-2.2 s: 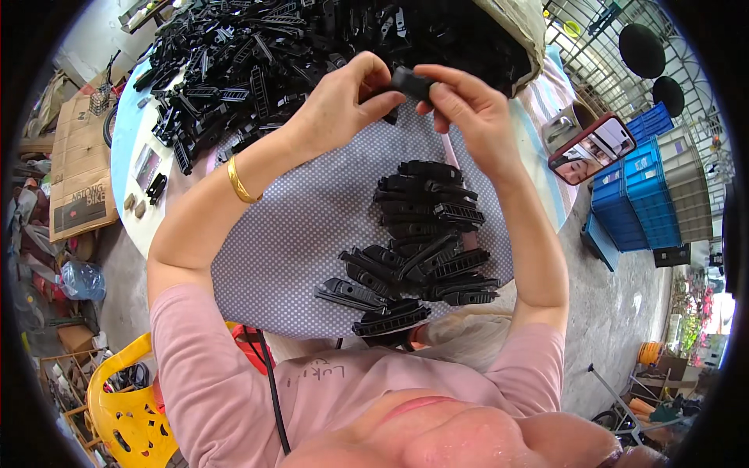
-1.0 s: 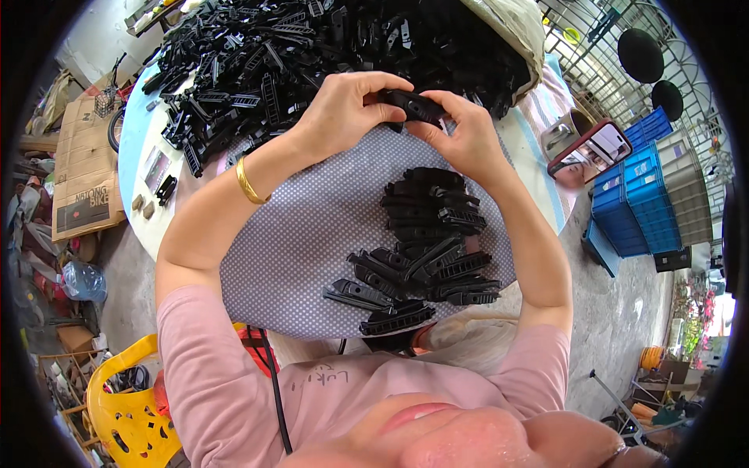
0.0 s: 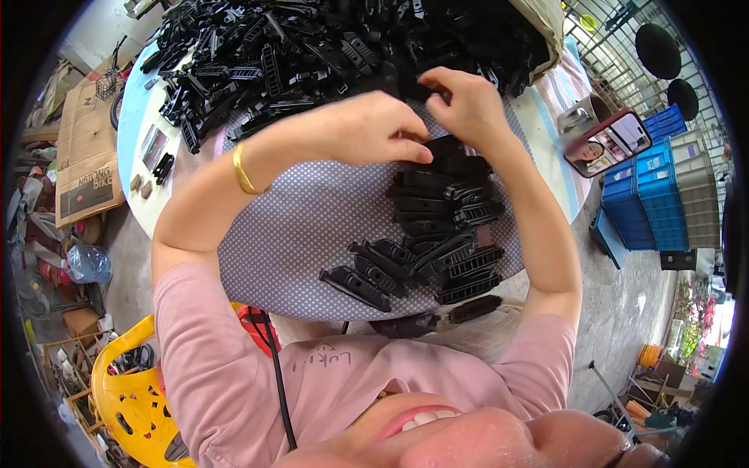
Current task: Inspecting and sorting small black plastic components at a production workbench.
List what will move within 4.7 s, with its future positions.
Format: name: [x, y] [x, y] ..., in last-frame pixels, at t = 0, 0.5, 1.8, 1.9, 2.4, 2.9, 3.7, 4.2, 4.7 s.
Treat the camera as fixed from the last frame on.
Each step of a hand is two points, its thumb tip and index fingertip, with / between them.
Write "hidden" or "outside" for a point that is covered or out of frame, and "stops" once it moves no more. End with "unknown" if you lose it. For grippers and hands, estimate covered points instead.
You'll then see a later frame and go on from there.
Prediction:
black plastic clip: [433, 149] [442, 174] stops
black plastic clip: hidden [443, 106] [435, 78] [436, 74] [437, 72] [427, 106] [440, 156] stops
black plastic clip: hidden hidden hidden hidden hidden hidden [410, 108] [426, 75] [432, 69]
left hand: [413, 157]/[416, 134] [329, 59]/[337, 42] [409, 67]/[419, 62] [413, 69]/[423, 58] [416, 81]/[422, 56] [410, 109]/[412, 81] [301, 28]/[311, 3] [337, 6]/outside [415, 75]/[418, 51]
right hand: [434, 95]/[425, 76] [437, 117]/[431, 91] [422, 88]/[426, 55] [421, 93]/[433, 48] [425, 99]/[434, 68] [440, 123]/[435, 103] [407, 122]/[403, 94] [425, 93]/[425, 64] [429, 85]/[434, 52]

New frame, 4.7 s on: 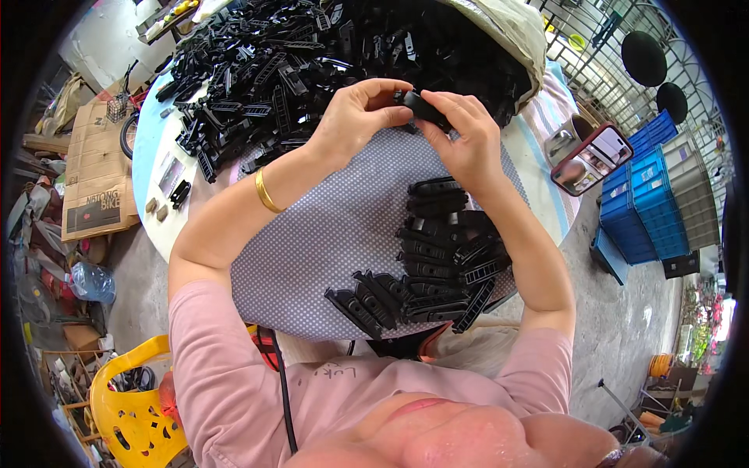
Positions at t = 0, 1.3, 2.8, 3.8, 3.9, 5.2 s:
black plastic clip: [424, 110] [402, 174] stops
black plastic clip: hidden [323, 62] [409, 112] [405, 118] [405, 119] [411, 159]
left hand: [409, 116]/[412, 93] [323, 69]/[318, 49] [393, 124]/[405, 97] [398, 133]/[414, 102] [396, 136]/[412, 100] [375, 81]/[388, 89]
right hand: [423, 124]/[425, 94] [414, 168]/[416, 158] [421, 116]/[421, 103] [418, 135]/[424, 112] [418, 136]/[423, 114] [466, 96]/[463, 98]

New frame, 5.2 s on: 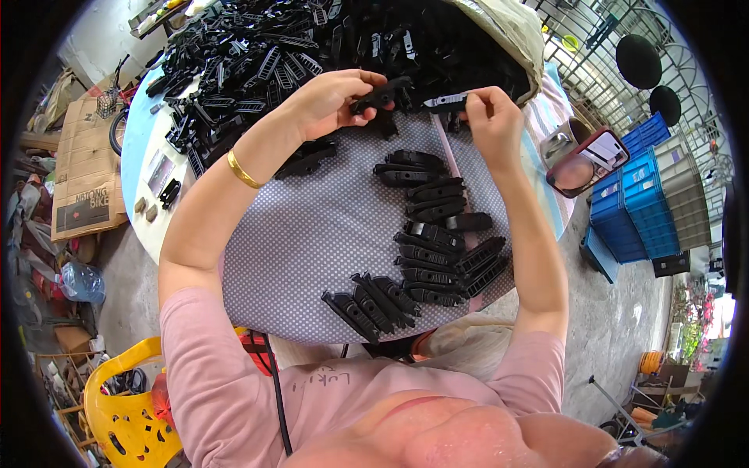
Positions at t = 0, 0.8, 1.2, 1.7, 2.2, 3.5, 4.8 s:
black plastic clip: [382, 95] [406, 110] [410, 122] [414, 120] [415, 141] [412, 161] [412, 161]
flat black plastic insert: [446, 102] [416, 113] hidden hidden hidden hidden hidden
black plastic clip: hidden hidden hidden hidden hidden [454, 114] [409, 126]
left hand: [374, 78]/[386, 87] [408, 131]/[410, 107] [403, 133]/[413, 108] [401, 133]/[407, 113] [368, 95]/[379, 71] [336, 69]/[334, 55] [398, 87]/[407, 95]
right hand: [466, 95]/[463, 98] [436, 106]/[426, 108] [420, 142]/[427, 95] [418, 141]/[423, 117] [429, 140]/[422, 127] [461, 129]/[466, 119] [418, 137]/[415, 102]

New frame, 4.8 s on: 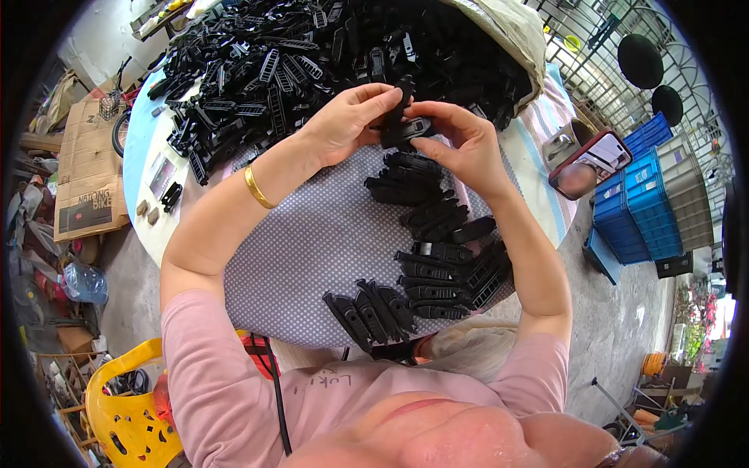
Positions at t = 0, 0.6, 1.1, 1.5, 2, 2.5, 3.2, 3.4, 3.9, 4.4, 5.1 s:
black plastic clip: [408, 130] [407, 121] [406, 126] [407, 125] [400, 140] [432, 184] stops
black plastic clip: hidden hidden hidden hidden hidden [411, 134] [405, 150] [407, 145] [411, 152] [415, 146] [415, 117]
left hand: [397, 91]/[407, 99] [395, 95]/[402, 113] [395, 137]/[412, 109] [395, 137]/[407, 113] [385, 132]/[392, 125] [395, 221]/[414, 192] [348, 110]/[367, 87] [348, 115]/[365, 90] [359, 112]/[353, 82] [331, 71]/[335, 68] [388, 90]/[398, 107]
right hand: [418, 141]/[414, 105] [428, 137]/[420, 112] [412, 151]/[413, 111] [412, 146]/[416, 118] [413, 160]/[413, 157] [403, 147]/[403, 123] [411, 154]/[402, 138] [411, 148]/[406, 131] [410, 160]/[407, 145] [415, 151]/[410, 134] [417, 133]/[416, 112]

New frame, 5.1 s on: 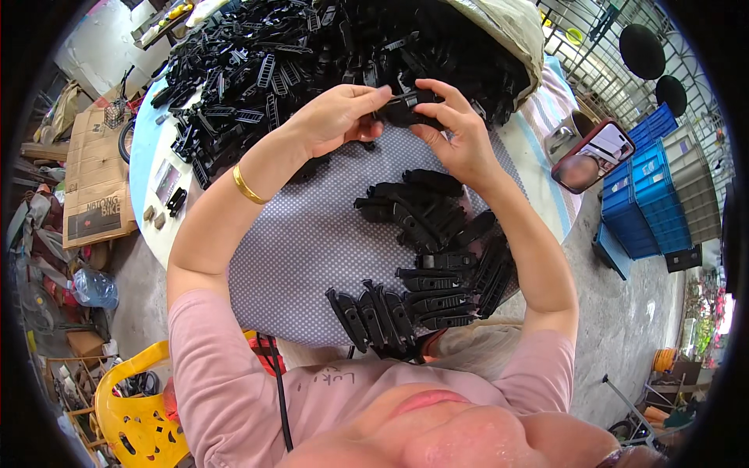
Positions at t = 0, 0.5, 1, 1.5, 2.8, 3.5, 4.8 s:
black plastic clip: [412, 115] [411, 118] [410, 113] [407, 118] [413, 162] [413, 162] hidden
black plastic clip: hidden hidden hidden hidden [461, 114] [408, 121] [424, 172]
left hand: [384, 89]/[395, 106] [380, 89]/[390, 104] [386, 96]/[395, 107] [393, 128]/[399, 107] [385, 87]/[393, 101] [395, 103]/[404, 116] [421, 182]/[434, 155]
right hand: [415, 131]/[413, 110] [412, 130]/[415, 111] [412, 127]/[417, 107] [413, 133]/[422, 92] [467, 123]/[477, 111] [427, 128]/[419, 102] [467, 101]/[471, 88]

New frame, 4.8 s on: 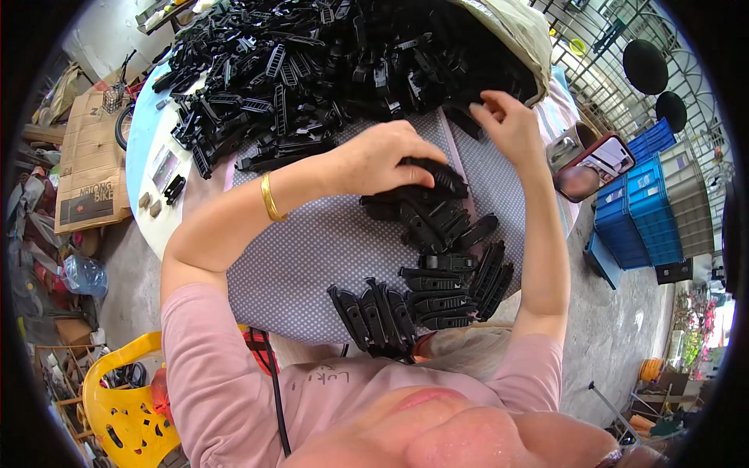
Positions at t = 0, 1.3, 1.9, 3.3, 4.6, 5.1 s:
black plastic clip: [465, 118] [431, 113] [423, 112] hidden hidden hidden
flat black plastic insert: hidden [401, 83] [411, 108] hidden hidden hidden
black plastic clip: hidden hidden hidden [482, 117] [426, 154] [414, 152]
flat black plastic insert: hidden hidden hidden hidden [407, 75] [377, 91]
left hand: [427, 182]/[441, 157] [381, 86]/[392, 72] [408, 126]/[417, 96] [400, 141]/[407, 119] [411, 82]/[406, 65] [392, 89]/[374, 64]
right hand: [475, 106]/[479, 94] [439, 116]/[444, 90] [428, 123]/[434, 107] [476, 126]/[485, 109] [414, 163]/[414, 150] [424, 159]/[413, 142]

